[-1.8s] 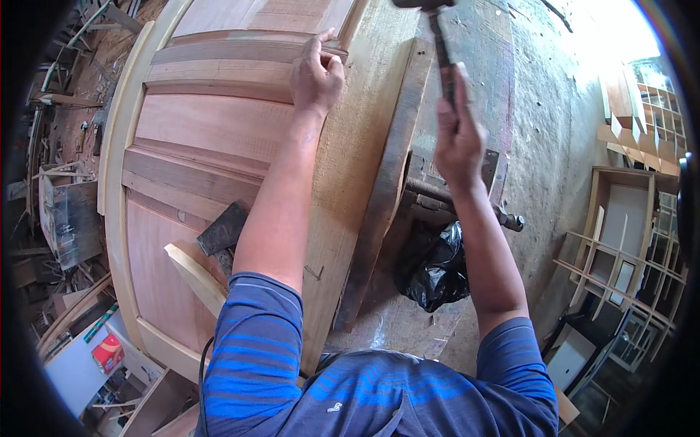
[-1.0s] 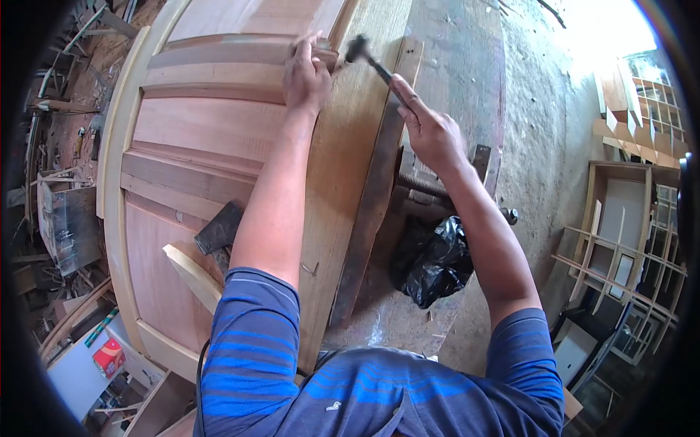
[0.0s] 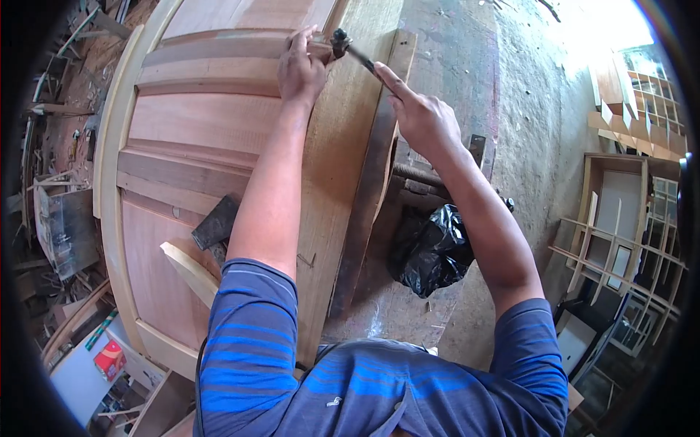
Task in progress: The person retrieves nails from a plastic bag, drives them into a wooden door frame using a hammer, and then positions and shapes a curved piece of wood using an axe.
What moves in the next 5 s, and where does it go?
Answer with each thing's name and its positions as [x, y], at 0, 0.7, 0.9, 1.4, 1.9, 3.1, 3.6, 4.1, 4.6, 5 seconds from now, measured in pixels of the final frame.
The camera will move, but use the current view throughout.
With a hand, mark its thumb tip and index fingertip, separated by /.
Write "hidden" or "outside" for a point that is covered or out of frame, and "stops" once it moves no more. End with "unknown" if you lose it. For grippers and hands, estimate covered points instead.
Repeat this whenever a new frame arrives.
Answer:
ball-peen hammer: [366, 63] [394, 68] [355, 86] [356, 67] [365, 65] [396, 81] [393, 82] [374, 89] [399, 68] [414, 67]
small nail: [304, 260] hidden hidden hidden hidden [334, 68] [332, 67] [334, 72] [326, 71] [326, 75]
left hand: [310, 53]/[318, 28] [315, 262]/[310, 248] [313, 264]/[310, 251] [308, 258]/[305, 253] [307, 253]/[303, 245] [331, 72]/[330, 62] [330, 71]/[327, 63] [334, 77]/[331, 56] [322, 76]/[322, 53] [303, 79]/[312, 54]
right hand: [392, 101]/[384, 69] [400, 130]/[413, 83] [379, 125]/[369, 90] [382, 101]/[374, 63] [383, 124]/[380, 80] [406, 124]/[414, 92] [403, 123]/[410, 90] [394, 127]/[397, 89] [412, 123]/[422, 86] [413, 124]/[424, 88]

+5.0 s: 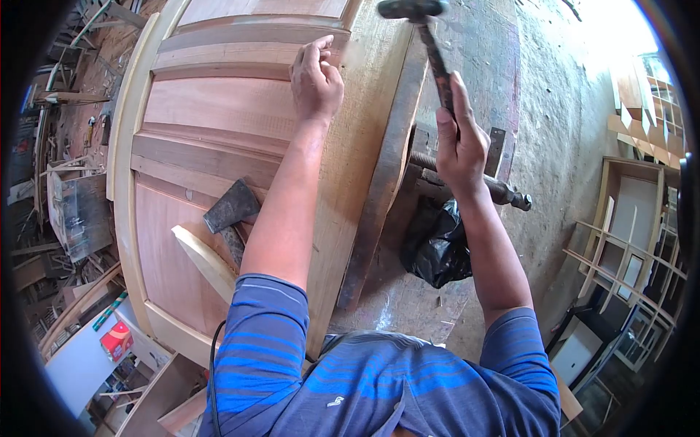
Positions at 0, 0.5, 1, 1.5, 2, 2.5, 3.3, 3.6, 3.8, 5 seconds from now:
ball-peen hammer: [433, 52] [389, 70] [409, 44] [377, 67] [399, 35] [377, 56] [412, 71] [500, 200] [526, 251] [446, 132]
left hand: [320, 64]/[329, 39] [322, 64]/[330, 39] [321, 64]/[327, 40] [322, 64]/[328, 38] [320, 63]/[325, 38] [325, 62]/[323, 38] [330, 57]/[322, 35] [396, 198]/[399, 183] [430, 318]/[437, 309] [335, 60]/[332, 54]
right hand: [432, 110]/[444, 74] [417, 114]/[411, 77] [428, 104]/[433, 64] [413, 107]/[398, 70] [415, 91]/[417, 52] [406, 88]/[398, 53] [432, 126]/[434, 84] [490, 247]/[513, 211] [508, 290]/[532, 257] [453, 187]/[467, 148]

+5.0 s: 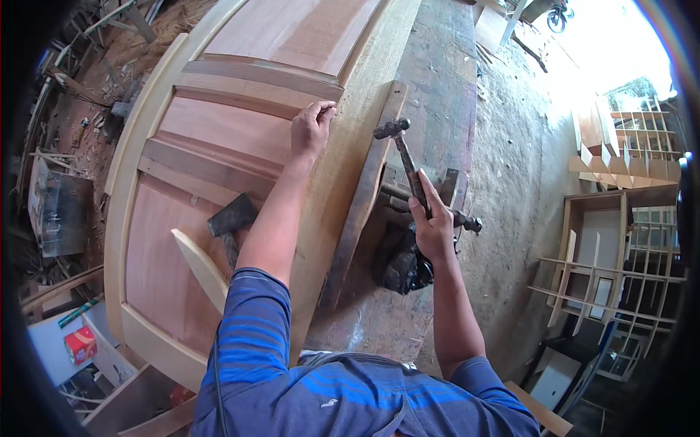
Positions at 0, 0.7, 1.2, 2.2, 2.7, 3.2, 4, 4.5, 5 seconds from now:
ball-peen hammer: [407, 162] [368, 121] [362, 119] [363, 121] [390, 113] [389, 120] [380, 104] [368, 121] [391, 118]
left hand: [333, 109]/[331, 104] [337, 110]/[334, 99] [336, 112]/[330, 93] [336, 112]/[330, 89] [336, 109]/[332, 96] [340, 109]/[341, 100] [342, 112]/[338, 87] [341, 111]/[339, 86] [339, 102]/[339, 94]
right hand: [412, 200]/[422, 172] [379, 152]/[384, 126] [377, 146]/[378, 117] [382, 151]/[382, 120] [393, 149]/[401, 120] [392, 153]/[400, 125] [389, 143]/[394, 113] [385, 157]/[381, 129] [397, 151]/[401, 126]

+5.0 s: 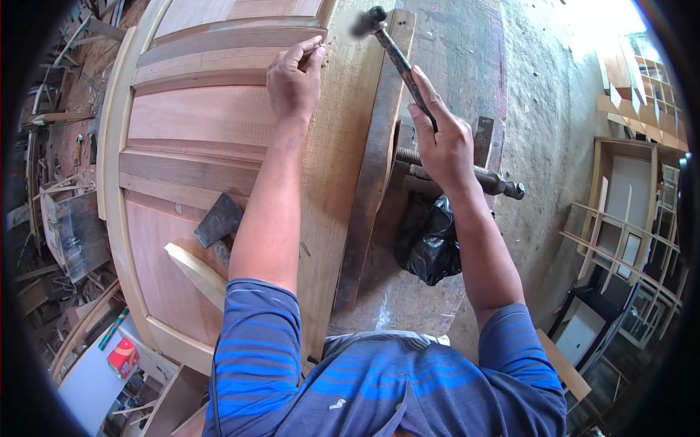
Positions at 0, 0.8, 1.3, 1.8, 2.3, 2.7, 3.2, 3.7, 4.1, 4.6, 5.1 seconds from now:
ball-peen hammer: [398, 61] [364, 45] [384, 34] [374, 50] [400, 47] [394, 46] [376, 37] [374, 27] [368, 44] [400, 53] [402, 49]
small nail: [323, 44] [325, 48] [326, 52] [326, 49] [326, 40] [325, 32] [329, 38] [330, 37] [331, 39] [333, 37] [331, 28]
left hand: [321, 48]/[318, 38] [325, 55]/[314, 26] [325, 55]/[305, 21] [327, 56]/[316, 30] [322, 38]/[315, 30] [327, 39]/[323, 31] [328, 40]/[323, 25] [332, 46]/[318, 19] [329, 41]/[316, 13] [333, 42]/[331, 33] [332, 30]/[328, 25]
right hand: [413, 109]/[415, 72] [396, 92]/[388, 48] [398, 91]/[403, 47] [402, 102]/[396, 60] [413, 96]/[418, 56] [410, 95]/[414, 55] [396, 81]/[394, 39] [393, 76]/[389, 34] [397, 89]/[388, 52] [414, 101]/[417, 62] [415, 95]/[419, 59]

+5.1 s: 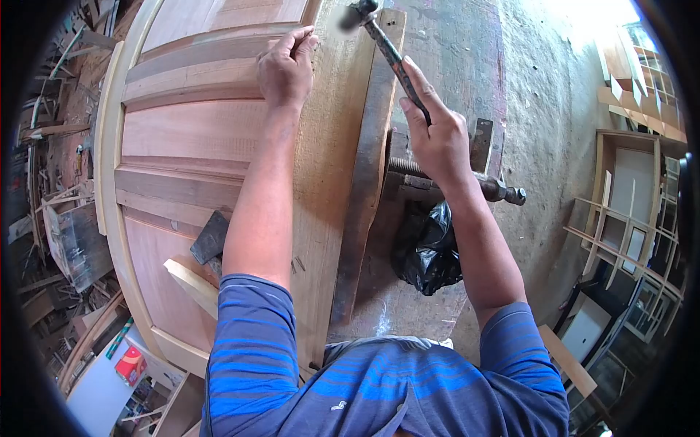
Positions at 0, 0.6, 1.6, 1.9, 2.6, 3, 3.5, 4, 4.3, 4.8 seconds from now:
ball-peen hammer: [389, 54] [364, 36] [384, 31] [396, 59] [386, 209] [375, 278] [344, 288] [314, 257] [312, 254] [434, 277]
left hand: [316, 36]/[312, 31] [320, 41]/[308, 17] [321, 42]/[306, 12] [321, 38]/[319, 34] [272, 264]/[270, 253] [296, 284]/[281, 265] [301, 254]/[292, 249] [160, 231]/[155, 223] [193, 261]/[187, 258] [268, 382]/[261, 378]
right hand: [406, 103]/[408, 64] [386, 82]/[384, 37] [383, 87]/[373, 45] [413, 122]/[416, 77] [401, 255]/[407, 218] [395, 308]/[399, 279] [369, 311]/[365, 288] [345, 287]/[330, 262] [340, 292]/[334, 262] [434, 302]/[452, 295]

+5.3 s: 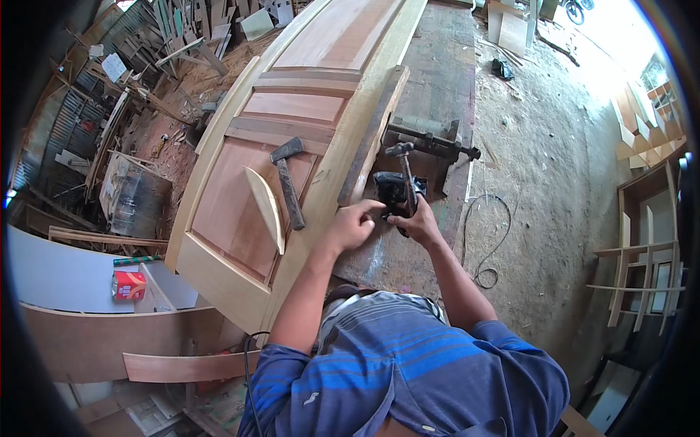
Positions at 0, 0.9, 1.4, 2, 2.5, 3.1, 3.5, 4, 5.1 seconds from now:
ball-peen hammer: [406, 175] [390, 205] [434, 202] [418, 178] [393, 165] [338, 142] [323, 146] [324, 141] [357, 144]
black plastic bag: [398, 194] [406, 224] [413, 218] stops
left hand: [372, 222]/[381, 204] [366, 212]/[369, 204] [388, 178]/[386, 178] [377, 170]/[377, 166] [318, 178]/[311, 171] [315, 181]/[310, 183] [292, 173]/[292, 178] [315, 170]/[318, 169] [308, 154]/[312, 151]
right hand: [390, 217]/[403, 204] [392, 236]/[402, 233] [430, 230]/[437, 231] [419, 204]/[425, 203] [399, 193]/[407, 188] [340, 169]/[351, 166] [329, 171]/[336, 164] [322, 171]/[334, 165] [356, 164]/[366, 167]

